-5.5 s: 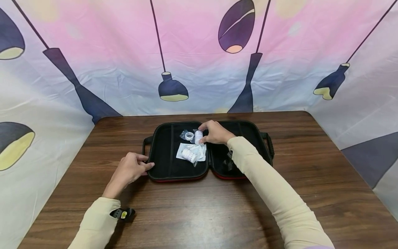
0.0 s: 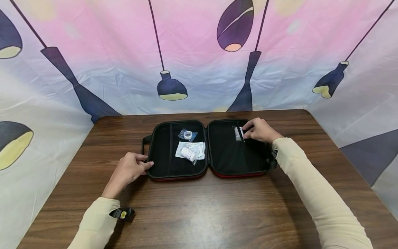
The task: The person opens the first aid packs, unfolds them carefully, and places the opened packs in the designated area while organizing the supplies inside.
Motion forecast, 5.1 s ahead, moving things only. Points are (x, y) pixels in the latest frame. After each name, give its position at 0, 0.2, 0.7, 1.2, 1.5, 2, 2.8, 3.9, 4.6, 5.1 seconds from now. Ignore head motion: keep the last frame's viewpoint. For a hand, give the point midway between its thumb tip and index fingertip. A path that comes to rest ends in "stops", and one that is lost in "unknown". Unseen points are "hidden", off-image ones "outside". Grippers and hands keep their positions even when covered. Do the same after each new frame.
wrapped white bandage roll: (188, 154) (188, 154) (188, 154) (188, 154) (188, 154) (188, 154) (187, 154) (218, 140) (251, 143) (252, 144)
right hand: (239, 133) (238, 133) (239, 132) (225, 131) (211, 135) (188, 145) (180, 154) (216, 138) (248, 141) (249, 142)

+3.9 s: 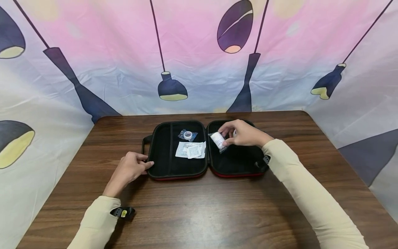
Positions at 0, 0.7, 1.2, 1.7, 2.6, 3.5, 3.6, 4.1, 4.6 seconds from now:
wrapped white bandage roll: (218, 140) (250, 144) (252, 144) (248, 144) (240, 146) stops
right hand: (216, 138) (248, 142) (248, 143) (244, 144) (240, 143) (236, 133) (232, 132) (205, 130) (188, 132)

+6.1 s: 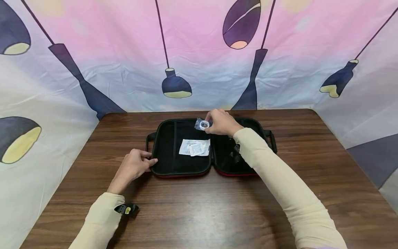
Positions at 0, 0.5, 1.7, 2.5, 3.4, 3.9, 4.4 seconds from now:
tape roll in clear wrapper: (204, 124) (232, 130) (263, 151) (254, 154) (247, 155) stops
right hand: (201, 126) (228, 131) (261, 152) (250, 154) (249, 152) (260, 143) (264, 146)

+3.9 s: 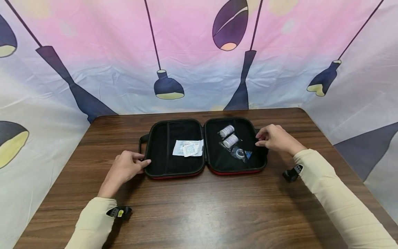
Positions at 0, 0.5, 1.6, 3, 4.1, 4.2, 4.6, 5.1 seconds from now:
small square white wipe packet: (189, 150) (189, 150) (189, 150) (189, 152) (178, 144) (173, 141) (160, 135) (162, 137)
left hand: (142, 160) (144, 157) (176, 149) (177, 152) (164, 141) (159, 139) (148, 131) (149, 132)

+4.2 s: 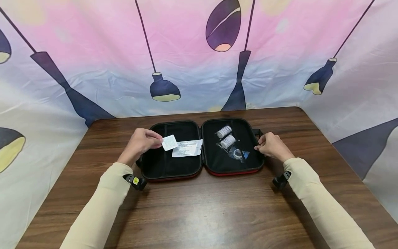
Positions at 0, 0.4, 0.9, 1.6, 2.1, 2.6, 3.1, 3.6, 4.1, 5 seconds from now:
small square white wipe packet: (169, 142) (157, 137) (158, 139) (169, 140) stops
long white and blue dressing packet: (187, 148) (187, 148) (187, 148) (187, 148) (187, 148) (187, 148) (187, 148) (188, 149) (188, 149) (171, 143)
left hand: (156, 141) (145, 134) (146, 135) (158, 136) (154, 137) (165, 144) (170, 145) (171, 148) (171, 145) (150, 138)

